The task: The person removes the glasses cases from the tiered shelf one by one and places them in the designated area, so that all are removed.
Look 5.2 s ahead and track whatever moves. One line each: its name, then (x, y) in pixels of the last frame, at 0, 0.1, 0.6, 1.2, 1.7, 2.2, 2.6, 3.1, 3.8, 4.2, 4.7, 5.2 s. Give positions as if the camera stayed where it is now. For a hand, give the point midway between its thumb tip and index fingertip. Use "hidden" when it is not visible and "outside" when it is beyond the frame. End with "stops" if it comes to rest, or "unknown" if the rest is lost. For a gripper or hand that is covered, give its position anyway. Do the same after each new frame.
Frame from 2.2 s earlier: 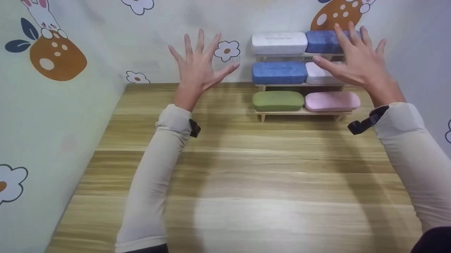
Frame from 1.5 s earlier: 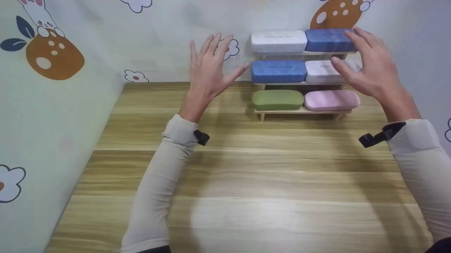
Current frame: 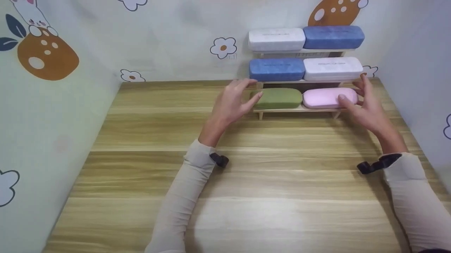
green glasses case: (277, 98) (277, 98) (276, 98) (277, 98) (275, 95) (274, 89) (274, 85) (254, 71) (231, 65) (225, 66) (227, 76) (228, 81)
left hand: (257, 90) (257, 91) (260, 98) (260, 98) (258, 96) (255, 90) (253, 85) (233, 74) (211, 70) (205, 72) (210, 79) (213, 81)
right hand: (348, 86) (343, 91) (338, 103) stops

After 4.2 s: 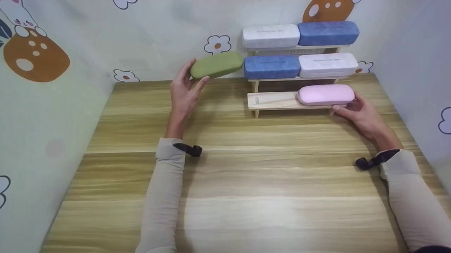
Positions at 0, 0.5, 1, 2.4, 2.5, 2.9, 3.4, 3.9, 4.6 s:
green glasses case: (217, 65) (220, 74) (221, 79) (227, 77) (227, 77) (232, 77) stops
left hand: (199, 70) (205, 78) (208, 80) (205, 82) (205, 82) (207, 75) (233, 59) (275, 77) (299, 95)

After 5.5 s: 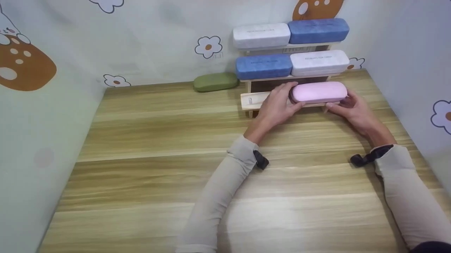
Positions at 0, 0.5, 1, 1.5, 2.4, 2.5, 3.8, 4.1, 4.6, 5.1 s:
pink glasses case: (319, 92) (320, 92) (318, 90) (319, 88) (280, 68) (275, 65) (219, 61) (202, 65) (185, 73) (173, 79)
left hand: (299, 95) (299, 94) (300, 91) (299, 89) (256, 72) (250, 69) (196, 67) (181, 71) (164, 78) (153, 84)

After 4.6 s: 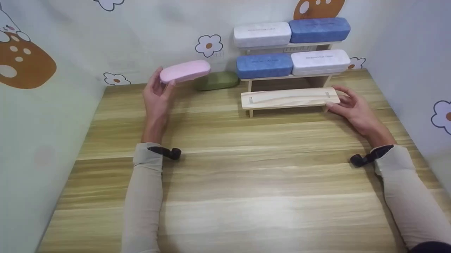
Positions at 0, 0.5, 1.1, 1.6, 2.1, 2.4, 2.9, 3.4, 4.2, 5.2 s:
pink glasses case: (185, 72) (173, 78) (169, 84) (168, 86) (168, 85) (168, 85) (168, 85) stops
left hand: (164, 76) (154, 82) (150, 87) (148, 88) (147, 89) (148, 89) (153, 89) (156, 88) (196, 68) (242, 65)

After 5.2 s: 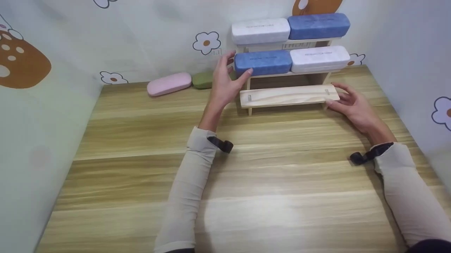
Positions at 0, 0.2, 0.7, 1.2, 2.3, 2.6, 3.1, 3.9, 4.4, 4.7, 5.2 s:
blue glasses case: (263, 63) (263, 62) (263, 63) (259, 63) (240, 63) (227, 66) (215, 69) (211, 76) (211, 89) (215, 93) (216, 93)
left hand: (240, 62) (241, 63) (241, 63) (238, 66) (217, 68) (205, 70) (193, 72) (190, 80) (192, 90) (196, 93) (198, 96)

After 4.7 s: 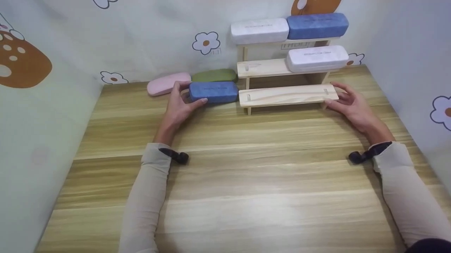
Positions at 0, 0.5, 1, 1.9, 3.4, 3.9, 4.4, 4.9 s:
white glasses case: (318, 58) (318, 58) (318, 58) (318, 58) (318, 58) (319, 59) (317, 58) (306, 60)
left hand: (196, 93) (197, 95) (198, 95) (241, 72) (288, 61) (297, 60) (294, 61) (285, 62)

